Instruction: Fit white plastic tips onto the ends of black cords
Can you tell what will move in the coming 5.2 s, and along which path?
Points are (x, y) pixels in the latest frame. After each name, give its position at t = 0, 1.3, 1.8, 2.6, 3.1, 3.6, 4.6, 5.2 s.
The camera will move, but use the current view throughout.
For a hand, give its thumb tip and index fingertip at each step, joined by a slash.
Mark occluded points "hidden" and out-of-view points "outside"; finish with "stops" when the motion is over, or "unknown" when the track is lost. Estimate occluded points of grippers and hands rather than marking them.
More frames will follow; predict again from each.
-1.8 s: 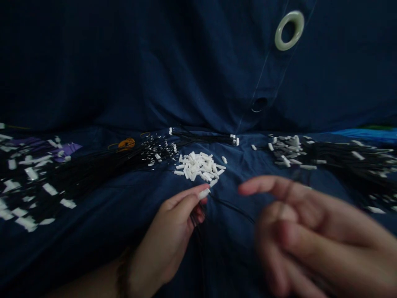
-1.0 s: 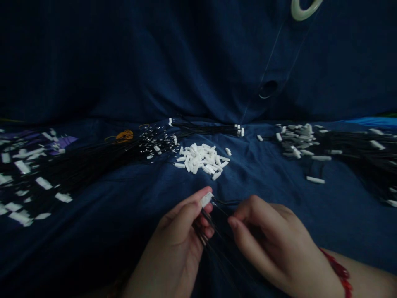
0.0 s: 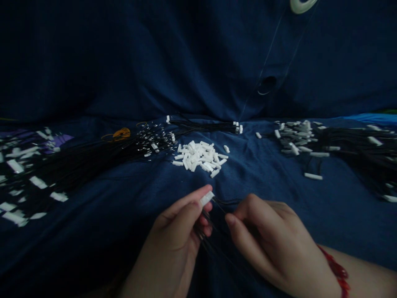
white plastic tip: (207, 199) (194, 178) (194, 181) (210, 200) (211, 200) (211, 200) (223, 199) (224, 200)
small bunch of black cords: (210, 229) (200, 215) (196, 220) (209, 233) (210, 236) (211, 236) (226, 234) (233, 231)
left hand: (205, 198)/(210, 189) (194, 178)/(199, 169) (193, 183)/(199, 174) (208, 201)/(214, 192) (210, 204)/(214, 193) (208, 205)/(211, 195) (219, 201)/(220, 190) (225, 209)/(227, 208)
right hand: (231, 218)/(237, 231) (240, 253)/(233, 263) (346, 170)/(303, 162) (223, 214)/(225, 228) (223, 211)/(225, 229) (224, 213)/(226, 231) (228, 205)/(228, 213) (233, 195)/(233, 216)

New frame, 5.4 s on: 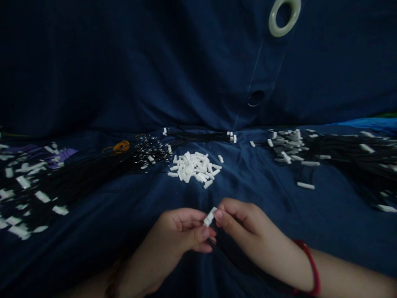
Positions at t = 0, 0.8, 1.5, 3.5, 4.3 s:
white plastic tip: (210, 217) (213, 219) (214, 220) (199, 209) (203, 214)
small bunch of black cords: (218, 247) (220, 252) (216, 252) (203, 243) (206, 251)
left hand: (214, 226)/(217, 221) (214, 229)/(217, 225) (213, 222)/(220, 220) (199, 211)/(206, 207) (200, 217)/(204, 212)
right hand: (216, 211)/(219, 231) (218, 216)/(225, 236) (217, 218)/(222, 241) (220, 232)/(219, 237) (220, 232)/(219, 243)

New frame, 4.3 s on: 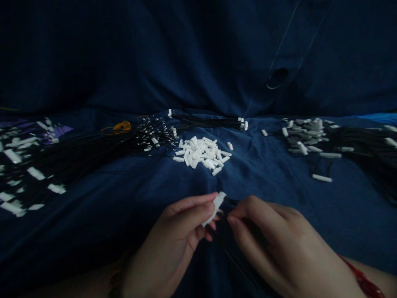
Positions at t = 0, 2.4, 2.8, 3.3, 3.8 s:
white plastic tip: (218, 200) (220, 197) (221, 200) (213, 192) (214, 196)
small bunch of black cords: (222, 240) (222, 230) (220, 233) (217, 227) (217, 232)
left hand: (215, 204)/(219, 198) (217, 199)/(223, 194) (218, 200)/(224, 195) (210, 195)/(216, 190) (213, 200)/(220, 197)
right hand: (238, 221)/(235, 232) (247, 257)/(241, 272) (239, 248)/(231, 260) unknown

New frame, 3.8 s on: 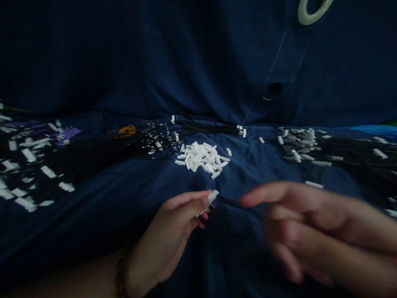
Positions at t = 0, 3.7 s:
white plastic tip: (212, 197) (208, 190)
left hand: (211, 200)/(218, 197) (206, 192)/(210, 186)

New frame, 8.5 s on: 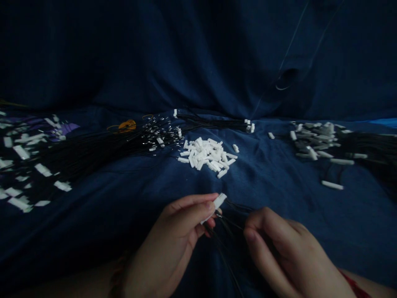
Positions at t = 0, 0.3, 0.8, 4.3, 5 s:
right hand: (249, 229)/(250, 243) (249, 228)/(252, 244) (247, 233)/(251, 252) unknown

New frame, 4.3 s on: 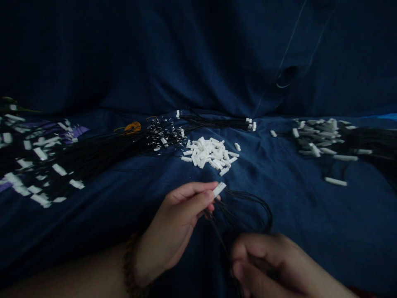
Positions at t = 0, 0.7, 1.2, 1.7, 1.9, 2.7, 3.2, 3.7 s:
white plastic tip: (219, 190) (220, 191) (221, 193) (218, 193) (218, 190) (218, 191) (225, 197) (228, 199)
small bunch of black cords: (220, 227) (221, 229) (226, 239) (226, 235) (227, 231) (226, 226) (228, 233) (228, 233)
left hand: (214, 192)/(217, 186) (216, 194)/(219, 188) (218, 196)/(223, 190) (216, 196)/(223, 190) (214, 193)/(219, 187) (215, 194)/(221, 189) (219, 200)/(224, 195) (224, 201)/(227, 197)

